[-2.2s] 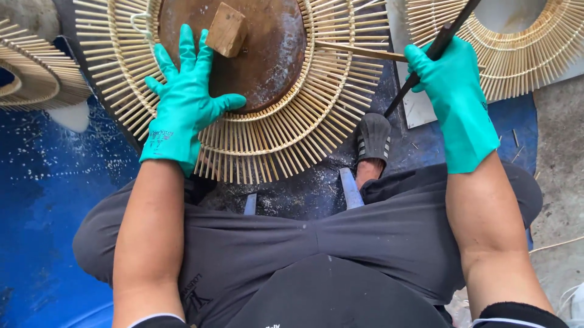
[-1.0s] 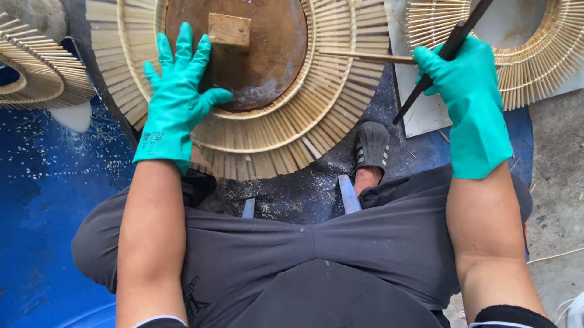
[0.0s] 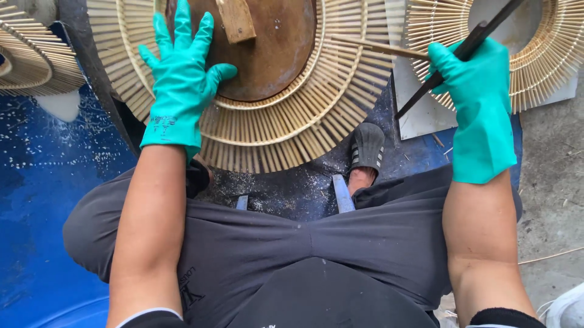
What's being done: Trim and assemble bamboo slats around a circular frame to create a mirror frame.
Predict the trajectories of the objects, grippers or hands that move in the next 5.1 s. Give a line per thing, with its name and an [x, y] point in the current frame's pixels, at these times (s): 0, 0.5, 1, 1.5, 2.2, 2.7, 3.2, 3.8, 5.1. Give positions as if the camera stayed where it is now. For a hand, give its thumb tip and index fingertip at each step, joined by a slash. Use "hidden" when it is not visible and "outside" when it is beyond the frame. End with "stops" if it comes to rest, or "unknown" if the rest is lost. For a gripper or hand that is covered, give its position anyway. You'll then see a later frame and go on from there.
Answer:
large bamboo sunburst ring frame: [243, 33] [246, 36] [245, 55] [242, 34] [256, 34] [253, 39] [250, 56] [252, 32] [249, 26]
brown turntable disc with wooden block: [241, 29] [243, 31] [254, 50] [247, 27] [253, 31] [253, 34] [258, 50] [252, 26] [251, 20]
long dark metal blade: [461, 53] [452, 56] [418, 79] [442, 79] [466, 50] [486, 64] [456, 91] [476, 95] [502, 25]
flat bamboo stick: [411, 54] [412, 54] [390, 66] [348, 100] [426, 53] [435, 57] [384, 113] [367, 106] [440, 40]
left hand: [233, 73]/[207, 16] [259, 94]/[210, 19] [252, 88]/[209, 24] [248, 89]/[206, 15] [261, 103]/[226, 30] [245, 98]/[229, 33] [254, 89]/[221, 23] [251, 91]/[226, 23] [258, 103]/[232, 48]
right hand: [434, 46]/[441, 57] [428, 45]/[436, 54] [423, 54]/[418, 54] [379, 77]/[382, 80] [441, 43]/[450, 51] [467, 48]/[467, 57] [425, 81]/[423, 85] [394, 73]/[397, 70] [463, 31]/[471, 37]

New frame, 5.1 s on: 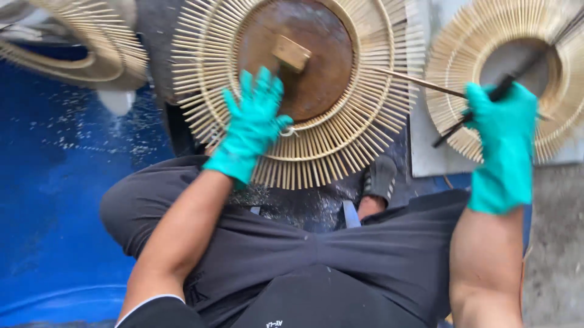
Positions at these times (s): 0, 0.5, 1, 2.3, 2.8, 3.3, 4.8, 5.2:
large bamboo sunburst ring frame: [296, 64] [285, 50] [238, 23] [285, 21] [277, 42] [277, 42] [286, 30] [271, 23]
brown turntable disc with wooden block: [295, 60] [288, 38] [288, 38] [288, 38] [288, 38] [288, 38] [282, 31] [266, 22]
long dark metal blade: [504, 86] [520, 229] [455, 271] outside [418, 80] [406, 88] [411, 87] [445, 64]
flat bamboo stick: [452, 92] [467, 201] [478, 284] stops
left hand: [292, 126]/[279, 78] [301, 159]/[316, 135] [190, 89]/[186, 45] [175, 100]/[177, 89] [184, 109]/[188, 101] [185, 108]/[188, 101] [346, 36]/outside [311, 56]/outside
right hand: [471, 87]/[478, 92] [488, 219]/[491, 224] [475, 299]/[478, 302] outside [405, 74]/[404, 84] [391, 78]/[394, 87] [390, 86]/[391, 91] [431, 56]/[431, 54]

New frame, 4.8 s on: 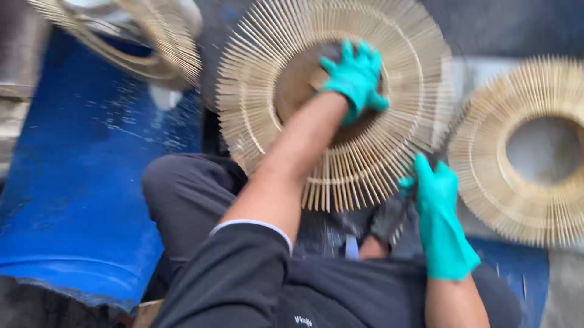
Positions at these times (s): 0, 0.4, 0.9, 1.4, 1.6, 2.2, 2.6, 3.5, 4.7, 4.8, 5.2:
large bamboo sunburst ring frame: [332, 93] [322, 87] [314, 93] [314, 104] [316, 97] [319, 88] [322, 91] stops
brown turntable disc with wooden block: [327, 91] [316, 83] [311, 93] [316, 105] [316, 97] [318, 86] [322, 87] [328, 85] stops
long dark metal blade: [436, 159] [469, 147] [383, 83] [359, 105] [376, 95] [418, 161] [417, 224] [417, 203] [414, 199] [413, 203] [414, 205]
left hand: [384, 108]/[375, 51] [350, 118]/[349, 73] [300, 144]/[263, 93] [284, 145]/[271, 83] [289, 137]/[273, 90] [306, 136]/[291, 91] [333, 131]/[305, 83] [325, 133]/[311, 77] [328, 138]/[312, 84] [327, 138]/[311, 84] [323, 139]/[314, 84]
right hand: [417, 156]/[417, 159] [457, 138]/[457, 135] [373, 95]/[383, 78] [354, 113]/[365, 98] [363, 96]/[374, 80] [418, 138]/[431, 122] [431, 198]/[425, 193] [421, 187]/[418, 178] [417, 188]/[423, 180] [416, 188]/[414, 181] [415, 188]/[410, 182]

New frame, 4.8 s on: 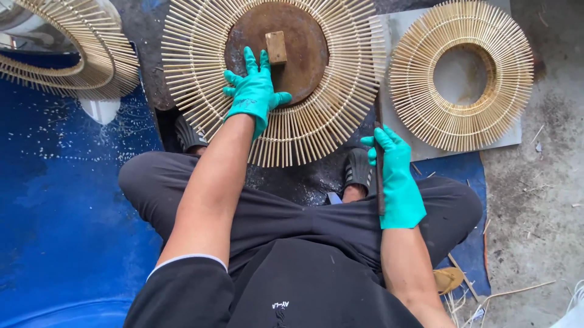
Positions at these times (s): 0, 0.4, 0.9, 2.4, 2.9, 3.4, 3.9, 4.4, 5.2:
long dark metal blade: [379, 146] [380, 148] [388, 153] [380, 151] [376, 150] [379, 150] [383, 155] [373, 149] [382, 147]
right hand: [378, 131]/[375, 127] [377, 131]/[372, 128] [391, 145]/[387, 135] [384, 138]/[384, 130] [375, 136]/[372, 127] [379, 136]/[380, 129] [385, 143]/[386, 137] [372, 136]/[369, 131] [385, 133]/[384, 128]

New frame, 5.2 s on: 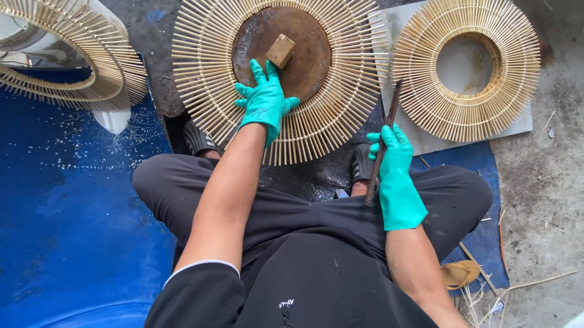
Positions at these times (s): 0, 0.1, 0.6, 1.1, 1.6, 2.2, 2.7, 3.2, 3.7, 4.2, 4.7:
left hand: [297, 100]/[267, 56] [295, 103]/[268, 58] [303, 96]/[264, 60] [299, 100]/[266, 58] [296, 104]/[268, 59] [300, 98]/[261, 59] [296, 105]/[265, 60] [301, 98]/[263, 62] [297, 102]/[263, 59] [298, 97]/[261, 60] [298, 93]/[256, 61]
right hand: [386, 128]/[385, 123] [379, 129]/[377, 122] [380, 129]/[380, 123] [393, 125]/[391, 120] [385, 123]/[389, 115] [386, 124]/[391, 114] [391, 123]/[398, 115] [384, 124]/[388, 116] [384, 124]/[383, 116] stops

